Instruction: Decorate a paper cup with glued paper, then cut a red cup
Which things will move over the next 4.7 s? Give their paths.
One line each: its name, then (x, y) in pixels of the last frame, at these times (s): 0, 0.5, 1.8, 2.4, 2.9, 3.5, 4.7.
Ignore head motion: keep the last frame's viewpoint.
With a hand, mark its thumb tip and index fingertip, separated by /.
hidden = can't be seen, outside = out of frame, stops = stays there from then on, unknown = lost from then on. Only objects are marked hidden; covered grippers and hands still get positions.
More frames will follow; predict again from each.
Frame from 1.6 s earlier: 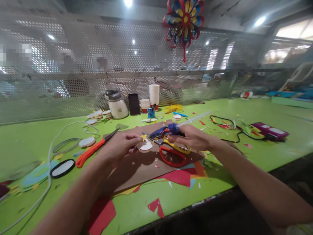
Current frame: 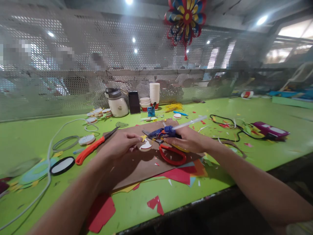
right hand: (164, 138)/(166, 143) (165, 138)/(168, 143) (164, 141)/(166, 144) (163, 141)/(165, 145) (163, 141)/(164, 143) (164, 142)/(164, 145) (163, 138)/(159, 133)

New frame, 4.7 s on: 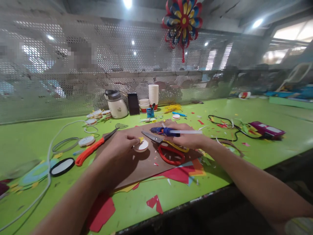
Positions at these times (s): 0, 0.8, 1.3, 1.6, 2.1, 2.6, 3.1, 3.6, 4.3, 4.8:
blue hot glue gun: (165, 131) (161, 137) (161, 137) (161, 138) (161, 137) (167, 126) (168, 129) (168, 134) (167, 144) (167, 144)
white paper cup base with yellow paper decoration: (142, 146) (143, 148) (143, 148) (142, 149) (143, 148) (141, 142) (139, 136) (136, 131) (153, 140) (158, 145)
left hand: (144, 141)/(141, 145) (144, 145)/(145, 149) (145, 148)/(146, 150) (145, 146)/(145, 149) (145, 146)/(145, 152) unknown
right hand: (162, 139)/(158, 133) (161, 145)/(163, 146) (162, 145)/(162, 144) (160, 145)/(162, 146) (161, 144)/(162, 144) (165, 133)/(162, 129) (167, 135)/(165, 130) unknown

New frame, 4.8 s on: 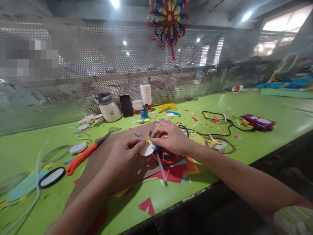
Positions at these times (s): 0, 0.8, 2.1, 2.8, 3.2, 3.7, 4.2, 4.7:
white paper cup base with yellow paper decoration: (148, 148) (149, 149) (148, 148) (150, 154) stops
left hand: (149, 142)/(152, 145) (153, 145)/(154, 148) (152, 143)/(153, 148) (150, 150)/(152, 158) (151, 150)/(151, 156) (151, 151)/(151, 157) (151, 150)/(151, 155) (150, 151)/(150, 158)

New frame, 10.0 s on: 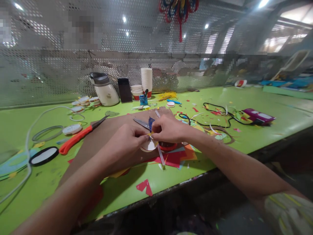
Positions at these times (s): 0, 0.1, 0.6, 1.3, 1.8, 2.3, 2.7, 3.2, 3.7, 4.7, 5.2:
white paper cup base with yellow paper decoration: (149, 144) (149, 143) (149, 143) (148, 143) (147, 142) (142, 141) (142, 140) (141, 140) (145, 139) (148, 137) (147, 135)
left hand: (151, 138)/(150, 145) (151, 138)/(150, 144) (150, 138)/(150, 144) (150, 138)/(149, 144) (148, 138)/(148, 144) (147, 133)/(145, 141) (146, 134)/(145, 139) (146, 134)/(146, 140) (151, 131)/(150, 140) (153, 130)/(151, 140) (150, 129)/(150, 137)
right hand: (154, 136)/(157, 139) (154, 136)/(157, 139) (154, 135)/(157, 139) (155, 134)/(155, 138) (154, 133)/(152, 136) (155, 136)/(146, 137) (152, 135)/(148, 138) (153, 135)/(148, 138) (147, 129)/(147, 132) (149, 126)/(150, 130) (152, 116)/(150, 118)

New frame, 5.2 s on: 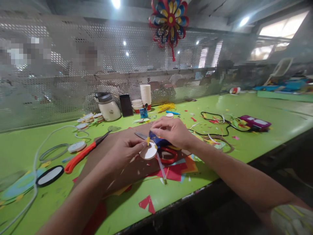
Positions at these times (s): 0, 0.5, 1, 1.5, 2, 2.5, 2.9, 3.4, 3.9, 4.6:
blue hot glue gun: (157, 140) (157, 140) (157, 140) (156, 139) (152, 137) (151, 141) (150, 142) stops
white paper cup base with yellow paper decoration: (149, 149) (142, 148) (142, 147) (136, 146) (134, 152) stops
left hand: (151, 144)/(151, 151) (144, 142)/(145, 149) (144, 142)/(144, 147) (137, 142)/(137, 149) (135, 147)/(134, 154) (133, 149)/(134, 153) (136, 150)/(134, 157) (139, 151)/(140, 160) (137, 148)/(136, 159) (137, 150)/(132, 157)
right hand: (153, 131)/(151, 133) (164, 124)/(167, 129) (163, 135)/(159, 135) (165, 143)/(160, 138) (158, 145)/(160, 148) (158, 148)/(161, 151) (154, 149)/(158, 152) (153, 150)/(157, 153) stops

